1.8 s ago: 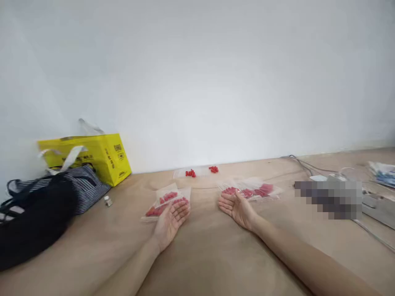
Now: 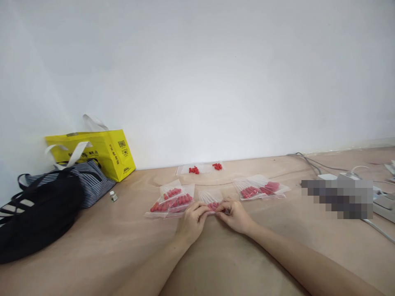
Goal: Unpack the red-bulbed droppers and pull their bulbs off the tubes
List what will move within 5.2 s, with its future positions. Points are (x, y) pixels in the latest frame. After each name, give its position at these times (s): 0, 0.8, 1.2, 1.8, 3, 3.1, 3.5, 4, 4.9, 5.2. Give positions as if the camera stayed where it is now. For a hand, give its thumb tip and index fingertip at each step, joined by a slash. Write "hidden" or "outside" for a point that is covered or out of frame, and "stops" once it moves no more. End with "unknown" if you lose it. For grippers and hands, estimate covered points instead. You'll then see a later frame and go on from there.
clear zip bag of droppers: (212, 203) (212, 202) (212, 202) (217, 202) (203, 219) (204, 219) (205, 219) (206, 219) (203, 217) (202, 217)
bunch of red-bulbed droppers: hidden hidden hidden hidden hidden hidden (213, 215) (218, 212) (229, 195) (230, 197)
left hand: (208, 212)/(211, 214) (209, 212)/(209, 217) (209, 213)/(208, 218) (213, 219)/(212, 197) (199, 230)/(205, 213) (198, 229)/(204, 212) (199, 228)/(206, 212) (199, 227)/(205, 211) (196, 229)/(201, 212) (195, 228)/(200, 213)
right hand: (218, 213)/(215, 216) (212, 214)/(209, 217) (214, 208)/(213, 215) (233, 200)/(232, 204) (211, 227)/(207, 219) (210, 228)/(208, 220) (214, 226)/(216, 217) (219, 220)/(220, 213) (230, 199)/(227, 199) (229, 204)/(229, 200)

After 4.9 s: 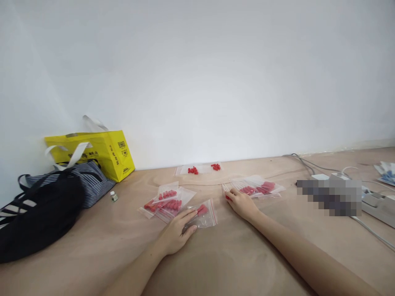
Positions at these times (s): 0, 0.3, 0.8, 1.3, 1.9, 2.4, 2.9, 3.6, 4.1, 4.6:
clear zip bag of droppers: (202, 215) (201, 215) (201, 216) (202, 217) (201, 214) (204, 214) (203, 214) (142, 204) (135, 209) (135, 209)
clear zip bag of droppers: (168, 192) (168, 192) (168, 192) (168, 192) (168, 192) (168, 192) (168, 192) (168, 192) (168, 191) (202, 204)
bunch of red-bulbed droppers: hidden hidden hidden (204, 217) (228, 196) (221, 191) stops
left hand: (195, 227)/(200, 211) (195, 227)/(199, 212) (194, 222)/(201, 210) (196, 226)/(200, 211) (197, 227)/(200, 211) (200, 232)/(204, 218) (195, 221)/(200, 224) (140, 206)/(141, 207) (170, 198)/(174, 198) (209, 215)/(211, 219)
right hand: (228, 198)/(225, 198) (227, 203)/(227, 200) (210, 216)/(205, 213) (210, 221)/(210, 216) (234, 197)/(233, 194) (225, 195)/(218, 193) (221, 203)/(222, 203) (220, 203)/(220, 205) (221, 204)/(220, 205) (217, 214)/(210, 207)

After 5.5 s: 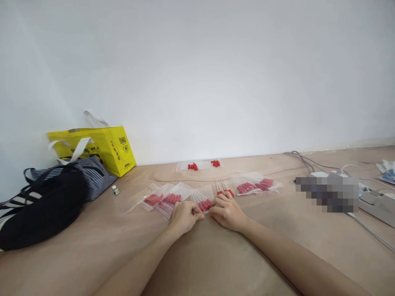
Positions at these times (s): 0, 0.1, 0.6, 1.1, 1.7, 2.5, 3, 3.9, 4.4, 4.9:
clear zip bag of droppers: (202, 201) (203, 201) (202, 200) (202, 199) (203, 201) (207, 211) (200, 217) (199, 216) stops
bunch of red-bulbed droppers: hidden hidden hidden hidden hidden hidden (202, 218) (209, 216) (242, 178) (226, 189)
left hand: (204, 216)/(202, 215) (204, 216)/(202, 216) (203, 210)/(205, 214) (204, 211)/(207, 213) (201, 205)/(204, 207) (200, 221)/(206, 207) (194, 224)/(197, 214) (194, 224)/(196, 208) stops
right hand: (211, 212)/(210, 214) (210, 212)/(209, 215) (210, 211)/(206, 215) (208, 212)/(204, 216) (206, 218)/(206, 222) (216, 222)/(212, 203) (205, 229)/(209, 214) (208, 221)/(206, 218) (243, 180)/(242, 178) (226, 190)/(225, 190)

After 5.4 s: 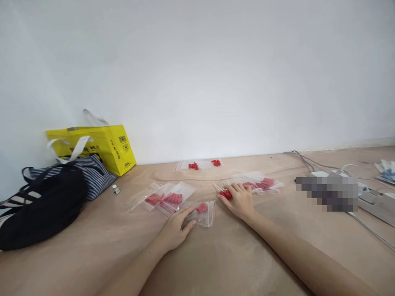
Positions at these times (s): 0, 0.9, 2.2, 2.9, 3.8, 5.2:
clear zip bag of droppers: (201, 214) (200, 215) (202, 215) (202, 209) (127, 209) (127, 209)
clear zip bag of droppers: (175, 197) (175, 197) (175, 197) (175, 197) (176, 197) (171, 204)
bunch of red-bulbed droppers: hidden (206, 216) (230, 190) stops
single red-bulbed dropper: hidden hidden hidden (197, 193) (197, 193) (217, 189)
left hand: (193, 221)/(197, 209) (195, 222)/(199, 213) (199, 225)/(204, 221) (194, 218)/(203, 215) (179, 200)/(180, 198) (176, 212)/(178, 202)
right hand: (221, 195)/(224, 191) (209, 219)/(206, 218) (228, 193)/(229, 191) (218, 213)/(214, 216) (220, 211)/(218, 212) (225, 200)/(222, 200)

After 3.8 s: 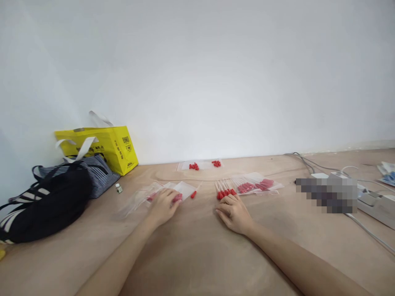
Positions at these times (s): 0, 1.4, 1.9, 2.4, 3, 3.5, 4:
clear zip bag of droppers: (177, 196) (171, 203) (195, 201) (200, 203) (202, 204) stops
single red-bulbed dropper: (196, 192) (216, 189) stops
left hand: (179, 199)/(180, 197) (176, 211)/(178, 201) (204, 212)/(209, 213) (198, 213)/(198, 220) (205, 218)/(201, 222) (205, 213)/(203, 219) (204, 218)/(206, 219)
right hand: (219, 210)/(217, 212) (223, 200)/(221, 199) (218, 214)/(216, 210) (216, 217)/(213, 214) (212, 214)/(209, 217) (211, 214)/(211, 219) (210, 215)/(206, 220)

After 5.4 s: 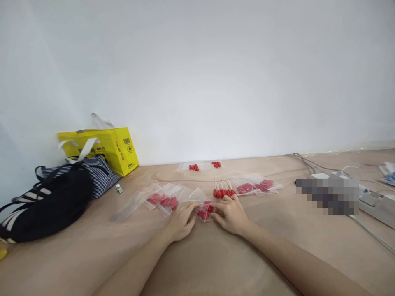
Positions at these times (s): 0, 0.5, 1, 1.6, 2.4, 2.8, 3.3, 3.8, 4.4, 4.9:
clear zip bag of droppers: (202, 206) (200, 210) (200, 209) (200, 211) (195, 216) (193, 215) (188, 212) (188, 212) (199, 210) (202, 219)
bunch of red-bulbed droppers: hidden hidden (207, 212) (212, 215) (229, 215) (230, 216) (211, 199) (207, 193) (207, 196) (207, 196)
left hand: (195, 216)/(202, 208) (198, 220)/(204, 210) (200, 222)/(203, 212) (200, 222)/(204, 211) (188, 224)/(191, 217) (185, 224)/(187, 219) (181, 223)/(180, 222) (182, 222)/(181, 223) (191, 225)/(195, 212) (192, 223)/(197, 222)
right hand: (214, 213)/(211, 210) (208, 224)/(209, 214) (209, 218)/(211, 215) (213, 222)/(213, 217) (238, 222)/(234, 217) (236, 222)/(234, 218) (215, 206)/(212, 206) (204, 197)/(209, 196) (219, 213)/(215, 214) (211, 223)/(206, 214)

